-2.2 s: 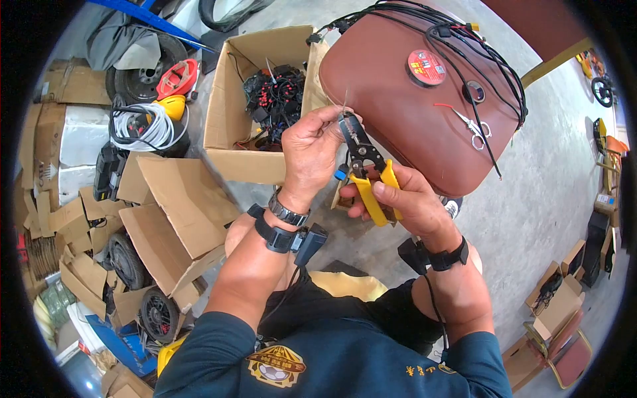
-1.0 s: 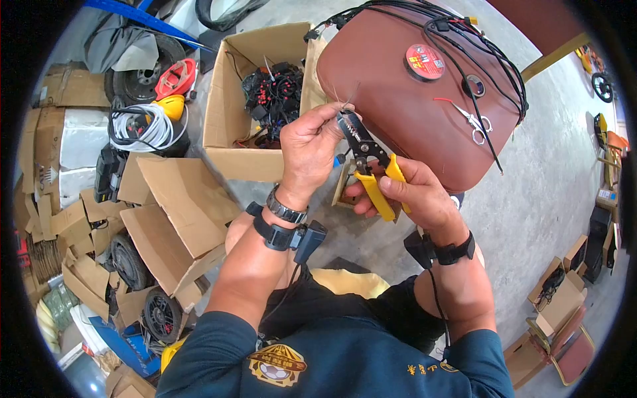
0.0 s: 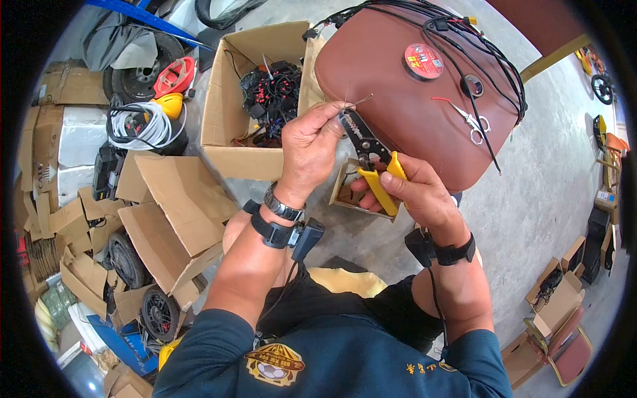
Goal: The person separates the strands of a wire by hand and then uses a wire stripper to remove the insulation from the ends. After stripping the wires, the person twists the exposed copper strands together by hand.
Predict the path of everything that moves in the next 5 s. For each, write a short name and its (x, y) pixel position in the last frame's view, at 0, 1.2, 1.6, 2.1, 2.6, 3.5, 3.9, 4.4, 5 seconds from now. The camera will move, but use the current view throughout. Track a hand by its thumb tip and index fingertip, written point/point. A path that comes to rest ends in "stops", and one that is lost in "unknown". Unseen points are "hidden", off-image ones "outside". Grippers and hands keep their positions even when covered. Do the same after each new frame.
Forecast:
yellow-handled wire stripper: (371, 155) (367, 156) (370, 154) (368, 156) (372, 157) (383, 158) (385, 160) stops
short black cable with blue connector: (341, 115) (341, 137) (341, 140) (339, 146) (331, 150) (323, 164) stops
left hand: (341, 118)/(349, 109) (340, 117)/(347, 104) (339, 116)/(348, 105) (339, 116)/(352, 106) (334, 117)/(350, 109) (336, 127)/(353, 113) (336, 131)/(352, 119) (336, 134)/(352, 122) (339, 137)/(353, 126)
right hand: (384, 173)/(367, 170) (379, 174)/(362, 169) (382, 173)/(364, 169) (384, 174)/(361, 170) (386, 174)/(366, 169) (396, 177)/(380, 171) (395, 179)/(383, 171) (395, 186)/(383, 171) (401, 184)/(392, 182)

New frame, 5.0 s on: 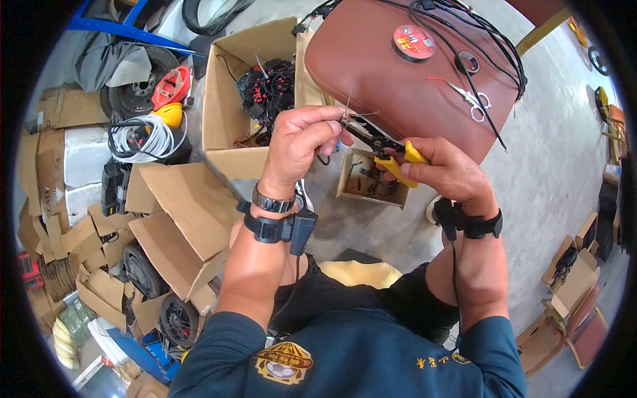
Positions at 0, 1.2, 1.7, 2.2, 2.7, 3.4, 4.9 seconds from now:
yellow-handled wire stripper: (386, 148) (385, 148) (380, 148) (381, 149) (374, 149) (378, 152) (424, 86)
short black cable with blue connector: (320, 155) (323, 153) (315, 155) (317, 156) (318, 155) (317, 160) (352, 130)
left hand: (333, 127)/(346, 115) (325, 128)/(337, 116) (326, 123)/(340, 112) (323, 124)/(338, 116) (316, 122)/(331, 112) (319, 128)/(335, 120) (378, 128)/(382, 115)
right hand: (401, 170)/(392, 169) (401, 163)/(394, 168) (398, 170)/(382, 164) (397, 167)/(387, 164) (390, 166)/(376, 162) (394, 167)/(384, 166) (400, 121)/(400, 116)

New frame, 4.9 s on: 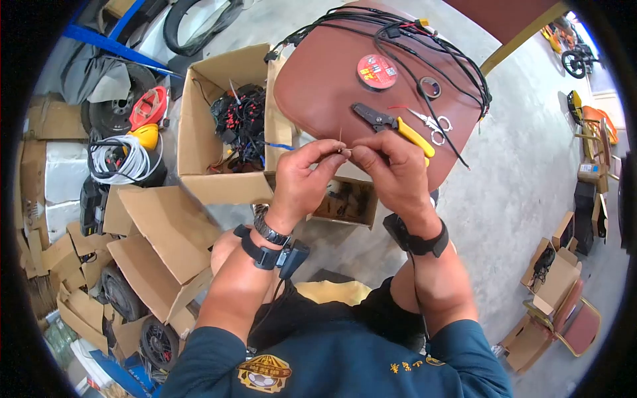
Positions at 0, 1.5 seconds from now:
short black cable with blue connector: (315, 162) (322, 137)
left hand: (339, 159)/(343, 147) (346, 135)/(347, 128)
right hand: (358, 153)/(359, 148) (381, 117)/(378, 112)

